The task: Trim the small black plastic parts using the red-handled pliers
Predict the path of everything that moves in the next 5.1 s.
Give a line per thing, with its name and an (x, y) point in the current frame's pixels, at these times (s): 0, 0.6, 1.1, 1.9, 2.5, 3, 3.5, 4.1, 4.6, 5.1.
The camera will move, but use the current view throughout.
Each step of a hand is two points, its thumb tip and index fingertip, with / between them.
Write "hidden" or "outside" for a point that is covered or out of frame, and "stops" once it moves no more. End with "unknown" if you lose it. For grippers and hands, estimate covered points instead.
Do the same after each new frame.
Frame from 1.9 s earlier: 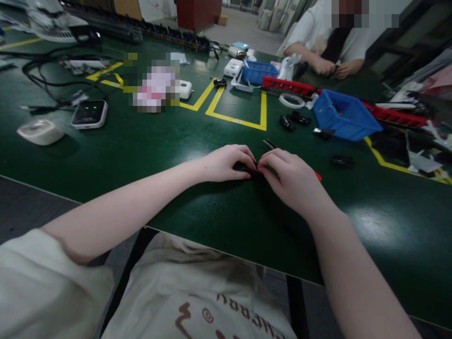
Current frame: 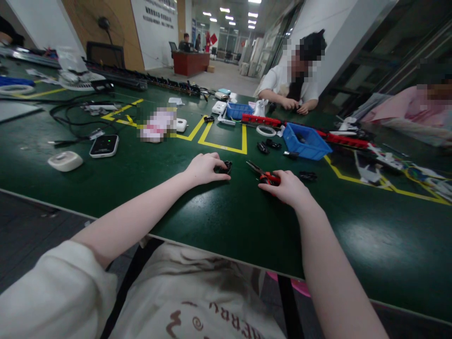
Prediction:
red-handled pliers: (263, 175) (269, 173) (258, 167) (254, 174) (259, 180) (263, 191) (261, 183) (263, 181) (271, 170) (254, 178)
small black plastic part: (223, 168) (225, 168) (226, 172) (227, 178) (228, 181) (228, 180) (229, 182) (228, 179) (229, 179) (229, 183)
left hand: (230, 177)/(226, 170) (232, 178)/(230, 163) (232, 181)/(235, 166) (232, 187)/(231, 175) (236, 191)/(234, 180) (235, 192)/(235, 181) (238, 192)/(238, 183) (236, 188)/(236, 178) (236, 188)/(232, 177) (237, 193)/(236, 182)
right hand: (259, 182)/(270, 176) (265, 171)/(271, 177) (261, 174)/(258, 166) (246, 175)/(255, 176) (264, 163)/(263, 176) (268, 172)/(268, 180) (270, 166)/(268, 177) (261, 188)/(264, 173) (265, 174)/(268, 169) (259, 183)/(252, 177)

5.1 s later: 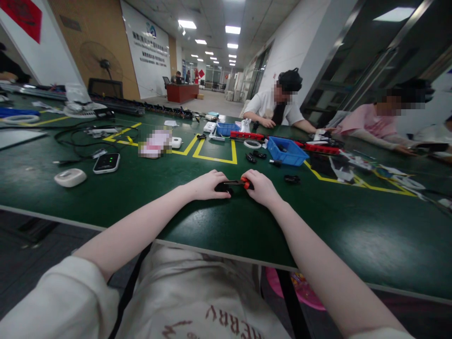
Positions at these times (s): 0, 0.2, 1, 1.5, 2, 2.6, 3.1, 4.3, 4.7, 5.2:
red-handled pliers: (244, 183) (244, 183) (245, 184) (240, 186) (244, 187) (247, 183) (244, 185) (249, 181) (251, 183) (255, 181)
left hand: (230, 196)/(228, 187) (229, 196)/(229, 187) (228, 195)/(229, 186) (228, 193)/(229, 185) (228, 193)/(232, 182) (228, 196)/(230, 186) (229, 196)/(229, 186) (227, 191)/(231, 183) (228, 191)/(230, 183) (231, 186)/(231, 182)
right hand: (249, 187)/(242, 182) (248, 188)/(243, 184) (235, 190)/(244, 185) (239, 183)/(244, 187) (233, 192)/(245, 188) (238, 186)/(250, 185) (235, 189)/(247, 187) (239, 182)/(251, 183) (248, 189)/(248, 179) (254, 187)/(260, 181)

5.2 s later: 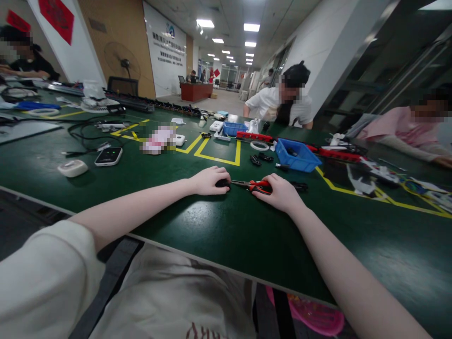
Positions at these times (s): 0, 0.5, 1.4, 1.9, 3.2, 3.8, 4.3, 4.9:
right hand: (253, 192)/(261, 186) (258, 190)/(267, 179) (257, 190)/(264, 179) (258, 189)/(265, 173) (255, 191)/(261, 178) (256, 191)/(263, 179) (255, 192)/(262, 180) (253, 192)/(262, 184)

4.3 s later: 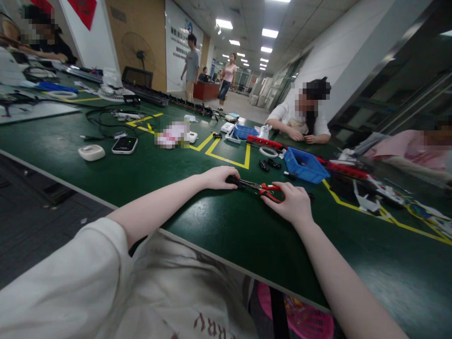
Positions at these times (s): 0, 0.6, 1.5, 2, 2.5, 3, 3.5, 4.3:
left hand: (236, 187)/(238, 181) (236, 187)/(239, 181) (236, 187)/(238, 181) (233, 186)/(243, 179) (232, 184)/(243, 182) (231, 182)/(242, 182) (229, 180)/(241, 184) (238, 188)/(243, 184)

